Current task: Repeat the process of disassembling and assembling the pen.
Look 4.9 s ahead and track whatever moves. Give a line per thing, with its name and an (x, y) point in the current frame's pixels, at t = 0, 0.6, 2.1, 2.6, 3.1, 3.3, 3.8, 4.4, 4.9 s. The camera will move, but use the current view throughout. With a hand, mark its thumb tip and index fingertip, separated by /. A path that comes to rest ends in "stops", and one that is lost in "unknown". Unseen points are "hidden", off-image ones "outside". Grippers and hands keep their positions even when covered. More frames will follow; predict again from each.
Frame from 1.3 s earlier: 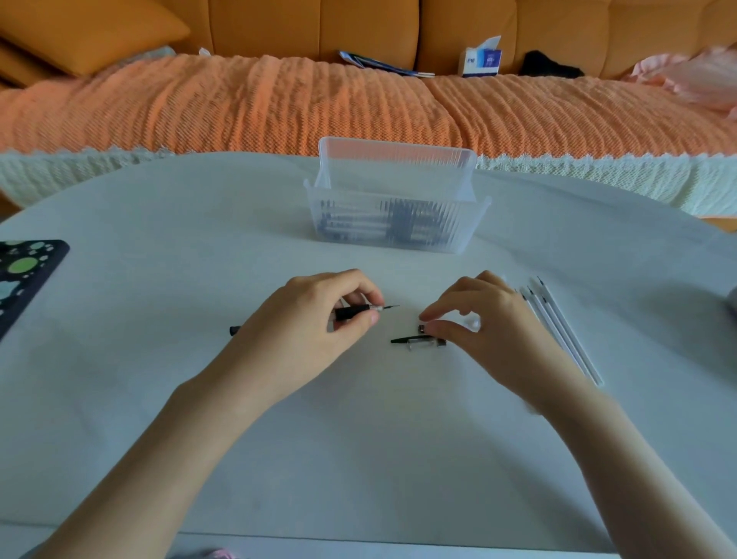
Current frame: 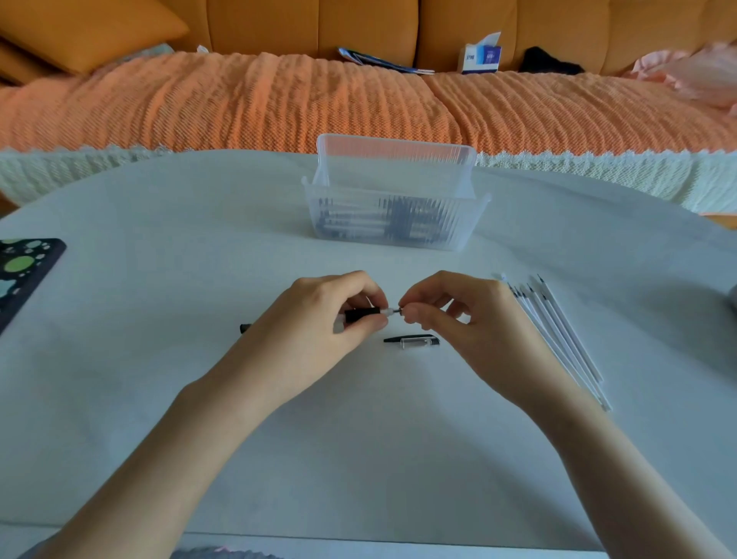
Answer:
clear pen with black grip: (343, 316) (347, 317) (348, 316) (350, 316) (353, 311) (355, 304) (337, 290) (338, 298) (355, 307)
clear pen cap with black clip: (413, 341) (413, 341) (413, 341) (413, 341) (413, 341) (413, 341) (413, 341) (430, 300) (410, 307)
small metal pen tip cone: (404, 310) (404, 310) (404, 312) (405, 312) (407, 305) (416, 300) (398, 283) (400, 294) hidden
left hand: (390, 318)/(387, 314) (394, 319)/(390, 289) (399, 323)/(390, 301) (401, 325)/(392, 309) (400, 325)/(393, 304) (380, 315)/(382, 306) (356, 299)/(359, 287) (361, 306)/(362, 294) (377, 315)/(381, 305)
right hand: (405, 308)/(402, 311) (399, 319)/(399, 303) (401, 292)/(398, 315) (394, 316)/(394, 318) (403, 305)/(403, 312) (413, 296)/(416, 309) (410, 344)/(407, 326) (438, 296)/(432, 305) (420, 306)/(413, 311)

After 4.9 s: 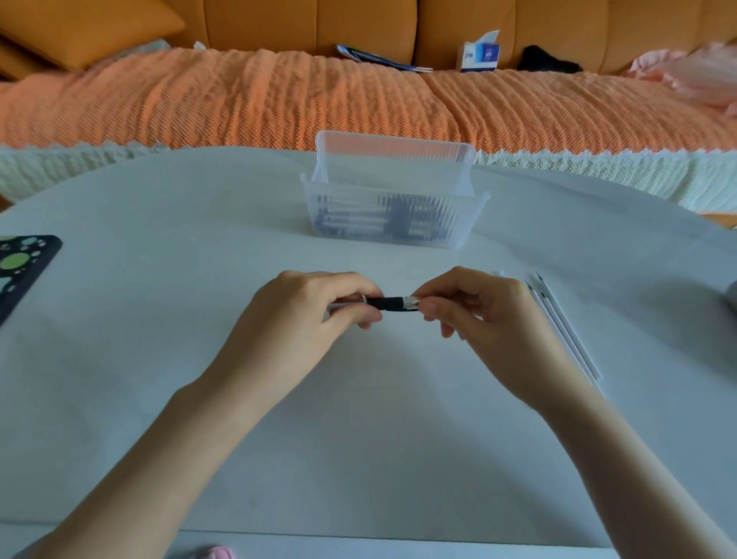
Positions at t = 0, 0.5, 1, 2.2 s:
clear pen with black grip: (355, 304) (355, 314) (361, 302) (386, 189)
clear pen cap with black clip: (410, 304) (408, 314) (414, 302) (421, 192)
left hand: (376, 313)/(381, 302) (378, 317)/(376, 325) (386, 308)/(384, 309) (389, 180)/(395, 180)
right hand: (420, 304)/(413, 308) (417, 314)/(409, 315) (422, 302)/(413, 304) (450, 300)/(436, 306)

